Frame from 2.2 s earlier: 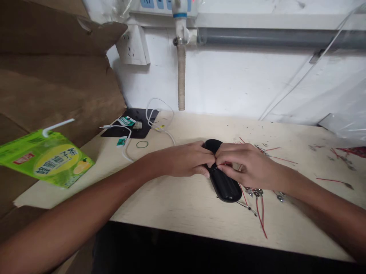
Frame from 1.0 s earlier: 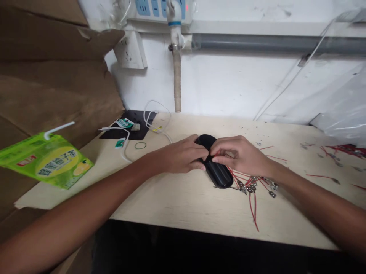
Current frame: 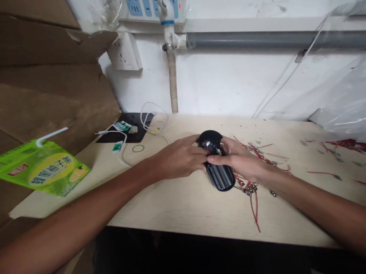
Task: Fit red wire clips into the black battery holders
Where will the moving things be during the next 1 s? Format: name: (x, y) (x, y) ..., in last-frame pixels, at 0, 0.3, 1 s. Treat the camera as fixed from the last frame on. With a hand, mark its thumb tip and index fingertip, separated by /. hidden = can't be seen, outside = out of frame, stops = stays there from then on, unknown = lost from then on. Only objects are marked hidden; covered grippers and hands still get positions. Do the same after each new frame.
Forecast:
black battery holder: (216, 161) (219, 152) (226, 140)
red wire with metal clip: (209, 151) (214, 143) (219, 130)
left hand: (210, 167)/(206, 162) (212, 159)/(208, 156) (208, 151)/(215, 137)
right hand: (207, 160)/(207, 146) (212, 150)/(208, 143) (217, 141)/(215, 132)

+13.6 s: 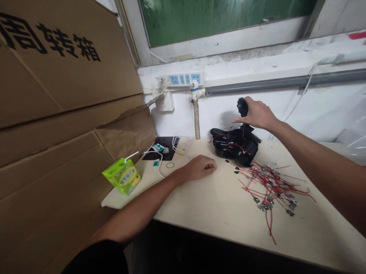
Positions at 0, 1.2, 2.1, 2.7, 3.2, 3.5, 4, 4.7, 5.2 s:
black battery holder: (242, 107) (220, 175) (222, 180) (225, 183) (231, 189) (229, 193) stops
red wire with metal clip: hidden hidden hidden (243, 171) (235, 172) (227, 174) (228, 174) (228, 178) (226, 182)
left hand: (214, 170)/(215, 173) (211, 164)/(214, 162) (213, 163)/(216, 161) (219, 160)/(220, 159) (212, 172)/(225, 166) (210, 172)/(225, 171) (211, 173)/(226, 173) (213, 172)/(226, 173) (213, 171)/(225, 173)
right hand: (232, 121)/(240, 107) (263, 150)/(260, 148) (253, 171)/(256, 178) (252, 175)/(257, 180) (234, 175)/(238, 174) (224, 179)/(226, 179) (225, 180)/(227, 181) (223, 184)/(224, 186) (223, 184)/(224, 188)

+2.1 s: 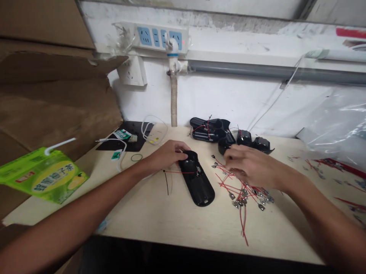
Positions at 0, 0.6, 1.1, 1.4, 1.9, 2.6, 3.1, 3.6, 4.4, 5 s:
black battery holder: (197, 178) (200, 181) (205, 187) (204, 193) (203, 193) (203, 194) (203, 195) (201, 197) (201, 188) (202, 186)
red wire with metal clip: hidden (220, 167) (213, 170) (203, 173) (205, 174) (204, 178) (201, 181) (194, 188) (194, 178) (195, 178)
left hand: (188, 157)/(192, 155) (195, 155)/(197, 153) (186, 168)/(202, 162) (184, 169)/(201, 167) (185, 170)/(202, 170) (187, 169)/(202, 170) (188, 168)/(202, 170) (187, 167)/(202, 171) (184, 167)/(201, 164) (189, 166)/(205, 163)
right hand: (230, 167)/(233, 175) (229, 171)/(233, 177) (212, 174)/(216, 173) (200, 179)/(202, 179) (201, 180)/(202, 181) (197, 184)/(199, 188) (198, 184)/(198, 189) (196, 185)/(196, 193) (194, 182)/(202, 169) (191, 190)/(192, 175)

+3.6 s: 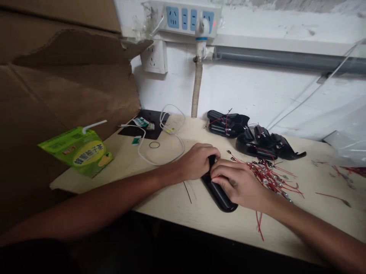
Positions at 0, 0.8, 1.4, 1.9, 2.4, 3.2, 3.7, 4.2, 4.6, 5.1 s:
black battery holder: (218, 187) (218, 179) (225, 177) (203, 263) hidden hidden hidden hidden hidden hidden
red wire with metal clip: (213, 178) (211, 169) (216, 169) hidden hidden hidden hidden hidden hidden hidden
black battery holder: hidden (255, 147) (255, 147) (255, 147) (255, 147) (222, 158) (206, 180) (210, 183) (214, 185) (215, 186)
red wire with metal clip: hidden hidden hidden (231, 177) (231, 177) (231, 177) (226, 177) (226, 171) (219, 178) (214, 182)
left hand: (205, 158)/(219, 163) (202, 157)/(221, 156) (213, 155)/(232, 154) (208, 138)/(212, 124) (211, 139)/(214, 141) (225, 148)/(225, 133) (205, 163)/(222, 155) (207, 163)/(222, 158) (209, 162)/(223, 158) (210, 161)/(223, 159)
right hand: (214, 176)/(214, 183) (211, 173)/(220, 161) (211, 179)/(212, 166) (209, 266)/(194, 255) (232, 177)/(225, 176) (215, 169)/(215, 138) (226, 178)/(224, 184) (228, 169)/(223, 170) (220, 178)/(212, 179) (219, 179)/(211, 182)

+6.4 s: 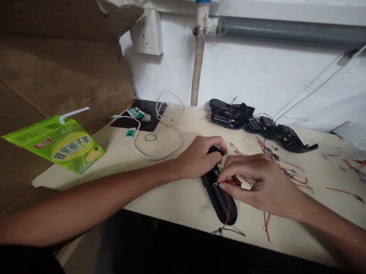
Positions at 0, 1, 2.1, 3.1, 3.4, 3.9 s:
red wire with metal clip: (224, 183) (218, 182) (219, 179) (207, 179) (205, 180) (206, 183)
left hand: (217, 156)/(226, 158) (215, 154)/(225, 157) (220, 149)/(225, 157) (224, 144)/(229, 159) (227, 145)/(232, 158) (227, 147)/(233, 155)
right hand: (223, 181)/(222, 187) (221, 179)/(220, 186) (218, 180)/(214, 176) (211, 185)/(217, 156) (212, 187)/(210, 152) (221, 171)/(220, 155)

